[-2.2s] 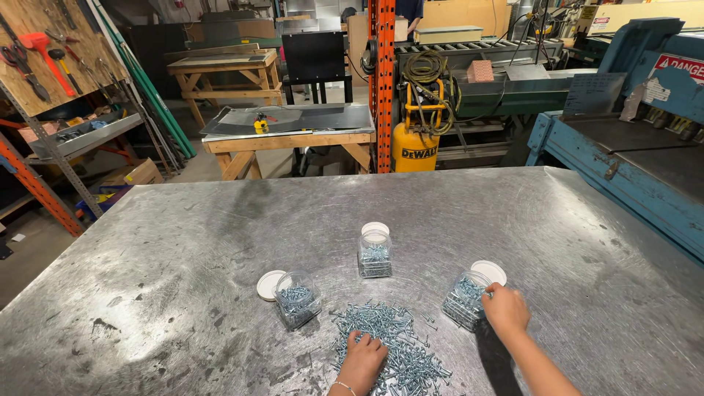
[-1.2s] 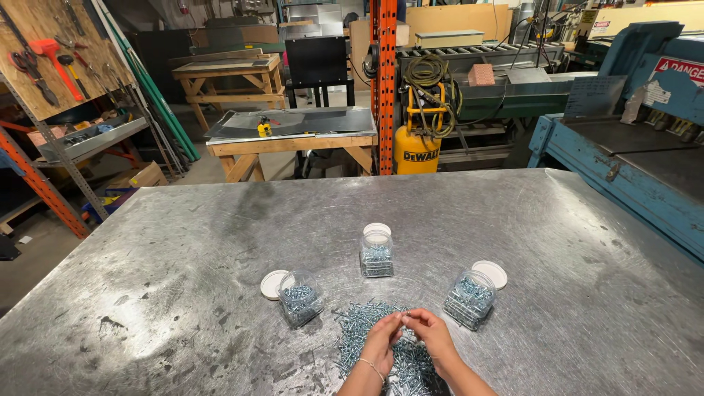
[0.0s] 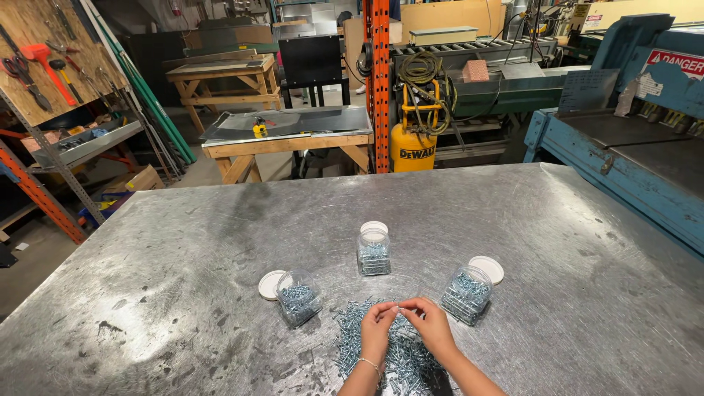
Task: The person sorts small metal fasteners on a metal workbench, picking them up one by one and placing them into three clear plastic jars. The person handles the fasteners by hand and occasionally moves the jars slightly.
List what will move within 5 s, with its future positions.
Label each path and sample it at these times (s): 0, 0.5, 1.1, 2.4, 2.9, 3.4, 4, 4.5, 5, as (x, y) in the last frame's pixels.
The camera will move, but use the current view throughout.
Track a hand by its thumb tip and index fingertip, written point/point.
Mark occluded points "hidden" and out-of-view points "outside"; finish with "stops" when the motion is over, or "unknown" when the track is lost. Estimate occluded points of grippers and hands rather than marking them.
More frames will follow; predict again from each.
left hand: (397, 308)/(396, 304) (396, 310)/(393, 301) (401, 310)/(400, 307) (382, 263)/(385, 259) unknown

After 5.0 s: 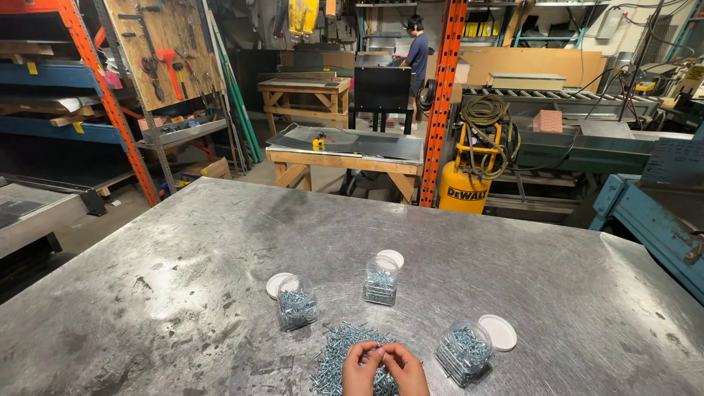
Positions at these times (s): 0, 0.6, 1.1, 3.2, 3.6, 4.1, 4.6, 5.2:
small silver screw: (381, 348) (374, 340) (383, 340) (392, 352) (404, 346) stops
left hand: (381, 350)/(379, 345) (376, 340)/(376, 336) (384, 343)/(380, 336) (384, 356)/(389, 354) (400, 354)/(401, 353) (400, 355)/(405, 354) (410, 349)/(409, 341) (406, 341)/(405, 338)
right hand: (381, 353)/(377, 352) (380, 346)/(377, 345) (385, 347)/(380, 345) (391, 358)/(389, 352) (405, 348)/(402, 342) (409, 347)/(412, 344) (409, 351)/(408, 348) (408, 349)/(406, 348)

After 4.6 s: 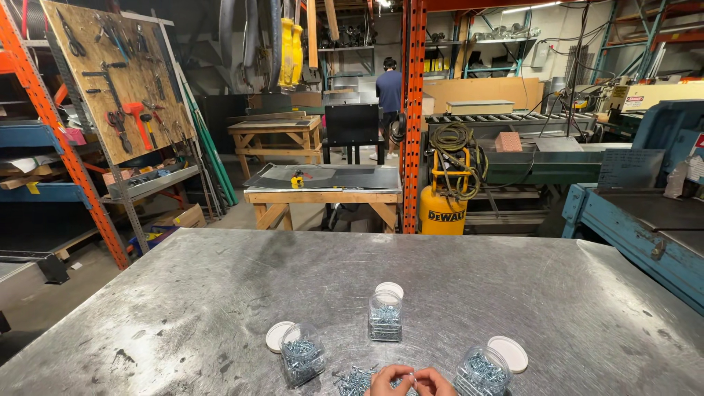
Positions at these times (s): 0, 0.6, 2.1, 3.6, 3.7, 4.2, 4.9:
left hand: (415, 379)/(413, 370) (409, 371)/(407, 368) (415, 378)/(413, 379) outside outside outside (409, 342)/(407, 338)
right hand: (413, 382)/(412, 378) (411, 380)/(409, 379) (412, 385)/(405, 384) outside outside outside (407, 351)/(408, 344)

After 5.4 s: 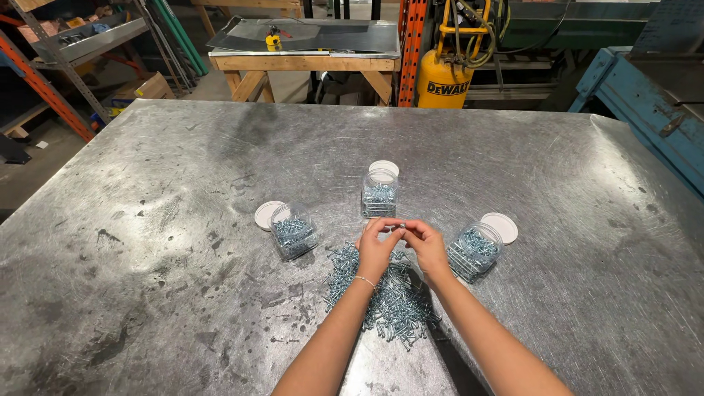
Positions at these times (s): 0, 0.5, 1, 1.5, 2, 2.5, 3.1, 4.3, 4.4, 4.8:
small silver screw: (401, 225) (398, 226) (395, 227) (399, 233) (398, 236) (481, 236) hidden hidden hidden hidden
left hand: (405, 230)/(403, 222) (402, 230)/(400, 223) (394, 227)/(393, 225) (400, 233)/(396, 227) (402, 237)/(401, 228) (374, 297)/(374, 288) (368, 277)/(373, 275) (391, 242)/(395, 233) (393, 245)/(400, 236) (396, 248)/(403, 238)
right hand: (400, 230)/(398, 222) (397, 232)/(397, 225) (397, 229)/(398, 223) (396, 234)/(397, 227) (395, 237)/(398, 232) (480, 240)/(481, 239) (416, 272)/(411, 264) (401, 241)/(400, 233) stops

